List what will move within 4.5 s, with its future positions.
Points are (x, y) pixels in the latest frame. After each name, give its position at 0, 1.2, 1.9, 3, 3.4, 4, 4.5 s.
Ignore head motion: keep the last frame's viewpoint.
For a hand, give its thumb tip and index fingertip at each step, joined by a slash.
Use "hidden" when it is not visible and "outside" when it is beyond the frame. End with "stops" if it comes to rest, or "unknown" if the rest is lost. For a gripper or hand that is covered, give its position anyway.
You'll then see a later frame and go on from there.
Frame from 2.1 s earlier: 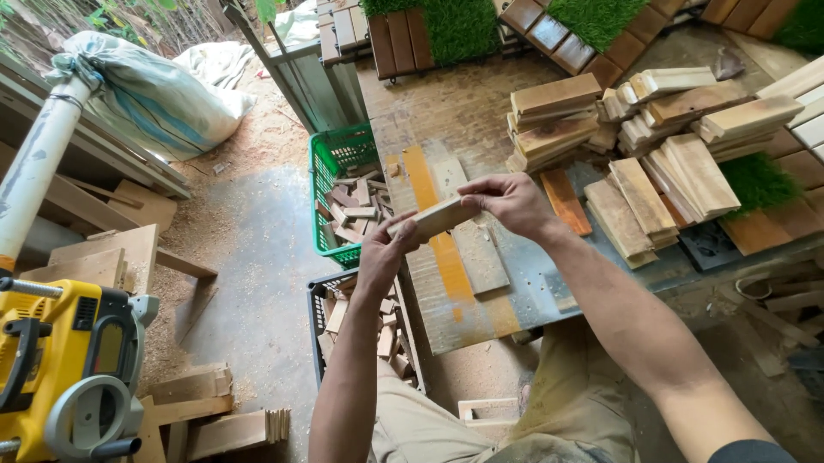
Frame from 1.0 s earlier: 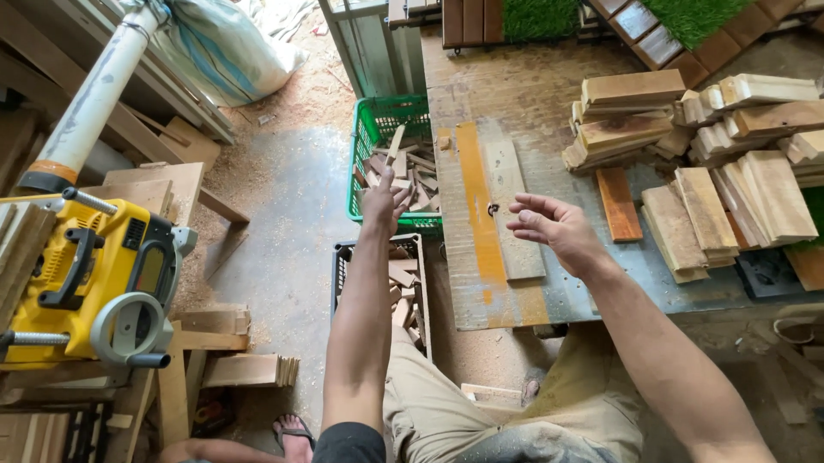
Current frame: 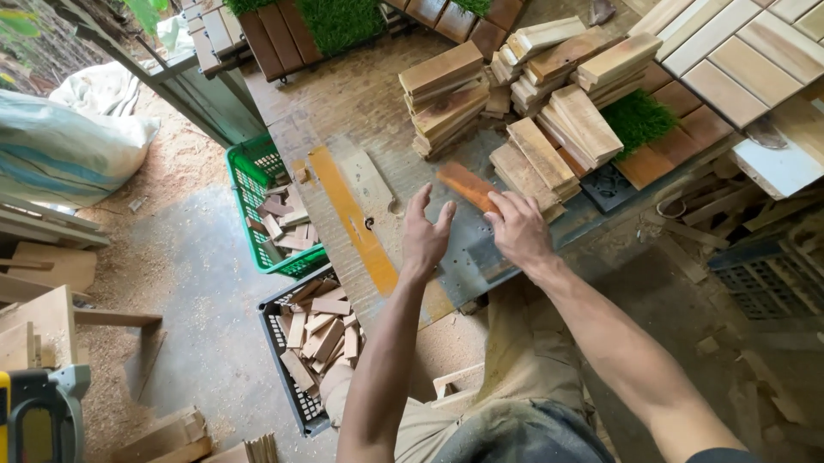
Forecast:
orange-brown wooden slat: (471, 188) (359, 271) (344, 219) (332, 185) (346, 189) (361, 267) (357, 254)
left hand: (453, 204)/(430, 185) (358, 284)/(326, 269) (352, 234)/(342, 230) (341, 200)/(332, 201) (350, 210)/(343, 203) (357, 267)/(319, 267) (367, 267)/(350, 259)
right hand: (485, 214)/(490, 195) (384, 271)/(386, 253) (365, 220)/(367, 209) (355, 186)/(349, 179) (372, 204)/(362, 185) (392, 272)/(387, 250) (382, 253)/(382, 238)

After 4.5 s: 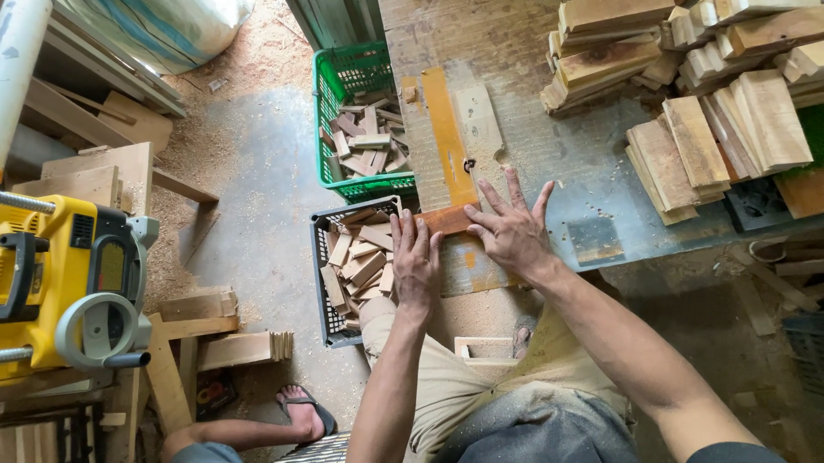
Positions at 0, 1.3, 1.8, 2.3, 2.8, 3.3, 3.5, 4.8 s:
orange-brown wooden slat: (442, 221) (436, 167) (431, 149) (441, 161) (359, 104) (367, 127) stops
tan wooden slat: (659, 166) (659, 166) (659, 166) (659, 166) (659, 166) (659, 166) (719, 234) (508, 250)
left hand: (442, 234)/(425, 220) (433, 165)/(415, 152) (430, 147)/(413, 134) (441, 178)/(426, 170) (361, 121)/(336, 141) (561, 244)/(554, 228) (647, 258)/(642, 235) (483, 252)/(450, 229)
right hand: (466, 227)/(467, 209) (459, 156)/(453, 141) (457, 139)/(451, 121) (476, 157)/(469, 142) (583, 214)/(581, 194) (665, 256)/(688, 243) (660, 253)/(687, 248) (530, 262)/(526, 244)

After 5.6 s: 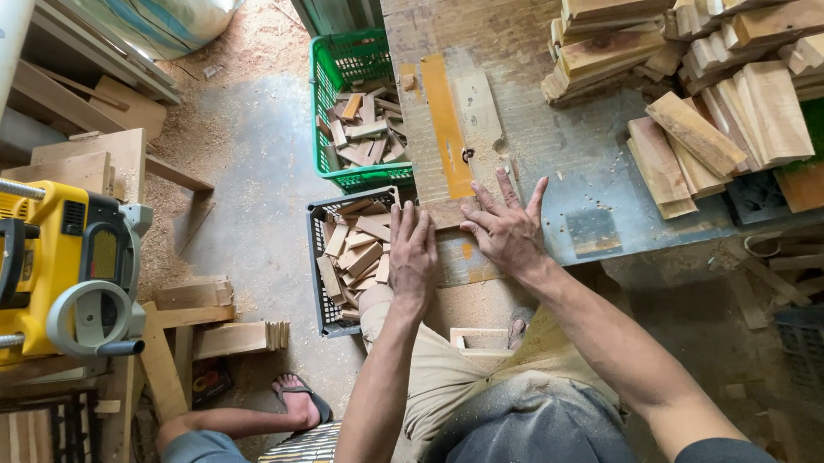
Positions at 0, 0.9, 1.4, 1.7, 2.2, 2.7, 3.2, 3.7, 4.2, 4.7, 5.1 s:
tan wooden slat: (445, 213) (438, 151) (436, 128) (438, 122) (428, 177) (439, 231) (443, 198) (439, 159) (436, 132) (437, 130) (435, 168)
left hand: (434, 227)/(428, 212) (444, 159)/(423, 147) (442, 138)/(422, 126) (441, 131)/(427, 119) (445, 178)/(426, 179) (433, 234)/(400, 211) (444, 212)/(431, 195) (439, 173)/(426, 156) (436, 145)/(423, 129) (435, 146)/(425, 128) (453, 169)/(436, 167)
right hand: (458, 224)/(462, 209) (455, 155)/(454, 145) (457, 135)/(453, 128) (456, 135)/(452, 118) (450, 217)/(454, 191) (460, 239)/(459, 222) (457, 206)/(455, 194) (453, 164)/(451, 156) (450, 140)/(445, 129) (452, 141)/(447, 129) (456, 185)/(452, 152)

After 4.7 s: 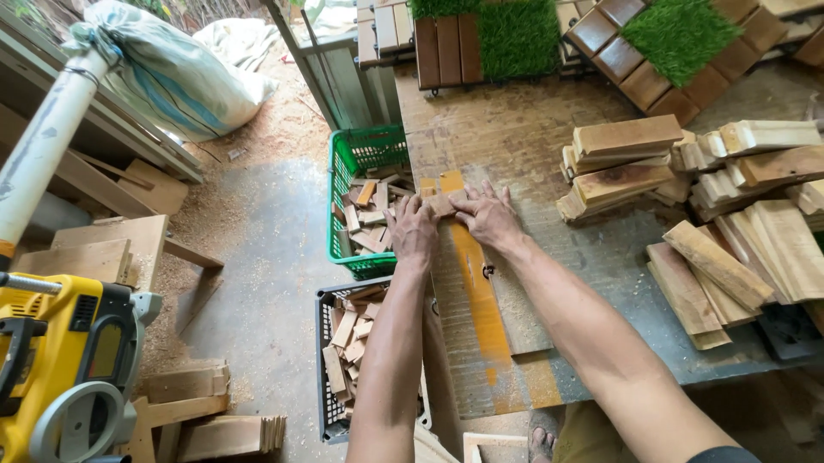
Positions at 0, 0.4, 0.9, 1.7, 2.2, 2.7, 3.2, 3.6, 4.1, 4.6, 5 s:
tan wooden slat: (442, 205) (440, 240) (421, 286) (420, 280) (362, 170) hidden hidden hidden hidden hidden hidden
golden mottled wooden slat: (717, 264) (717, 264) (717, 264) (717, 264) (717, 264) (728, 224) (719, 254) (519, 295) (458, 289) (445, 225) (442, 196)
left hand: (440, 219)/(430, 203) (456, 241)/(440, 239) (415, 289)/(407, 274) (396, 297)/(379, 284) (363, 194)/(338, 192) (593, 223)/(586, 198) (582, 244)/(565, 221) (445, 290)/(426, 271) (442, 300)/(419, 284) (437, 252)/(416, 241) (436, 232)/(416, 222)
right hand: (455, 215)/(450, 205) (459, 257)/(455, 227) (449, 296)/(437, 300) (450, 276)/(456, 261) (482, 269)/(479, 256) (668, 276)/(680, 260) (636, 273)/(653, 254) (496, 287)/(501, 264) (465, 293)/(474, 278) (458, 245)/(467, 233) (459, 225)/(465, 213)

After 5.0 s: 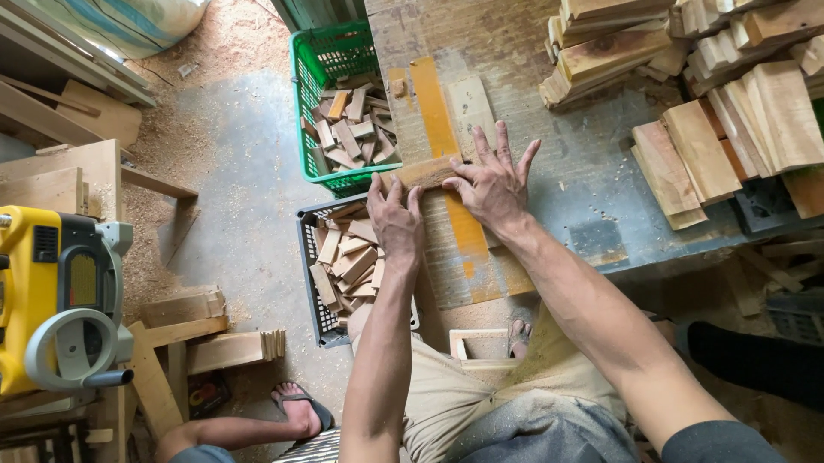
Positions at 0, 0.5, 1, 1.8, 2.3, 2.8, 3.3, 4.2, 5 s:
golden mottled wooden slat: (422, 174) (419, 144) (418, 113) (434, 236) (440, 234) (432, 190) (428, 157) (419, 114) (446, 163)
left hand: (420, 188)/(396, 177) (418, 158)/(396, 148) (409, 124)/(407, 102) (423, 235)/(391, 232) (439, 245)/(432, 233) (432, 201)/(423, 191) (429, 174)/(419, 164) (422, 132)/(412, 122) (405, 149)/(403, 147)
right hand: (446, 180)/(452, 164) (445, 148)/(448, 132) (440, 119)/(440, 102) (453, 250)/(454, 222) (455, 238)/(457, 220) (448, 194)/(448, 178) (447, 164)/(443, 153) (440, 123)/(433, 110) (478, 117)/(471, 126)

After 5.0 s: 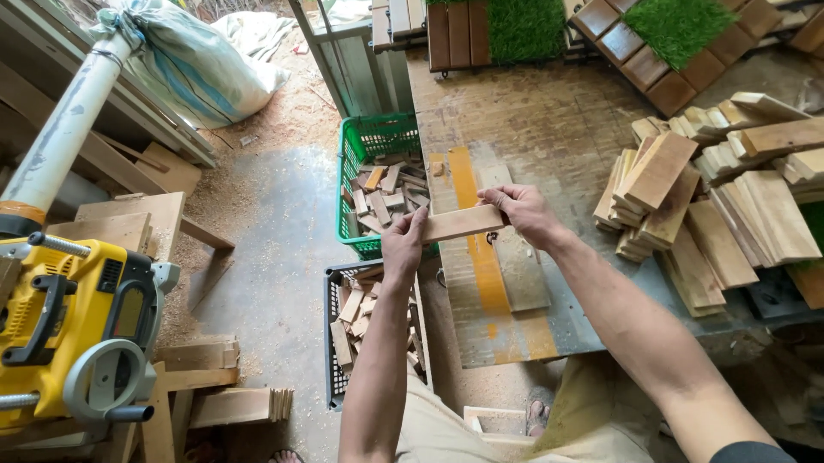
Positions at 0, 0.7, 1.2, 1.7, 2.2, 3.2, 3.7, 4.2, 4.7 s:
golden mottled wooden slat: (461, 223) (448, 251) (391, 193) hidden hidden hidden hidden hidden hidden
brown wooden slat: (661, 170) (661, 170) (661, 170) (639, 210) (569, 227) (458, 323) (452, 275) (449, 245) (445, 209)
left hand: (427, 210)/(425, 209) (415, 254)/(411, 245) (443, 197)/(430, 189) (680, 284)/(610, 241) (580, 272)/(525, 241) (446, 338)/(432, 327) (439, 289)/(430, 279) (437, 258)/(428, 250) (432, 222)/(425, 218)
right hand: (491, 190)/(484, 196) (500, 239)/(496, 219) (561, 272)/(558, 252) (685, 193)/(681, 174) (609, 226)/(613, 204) (478, 335)/(485, 319) (472, 281)/(477, 273) (470, 250)/(471, 242) (466, 212)/(462, 205)

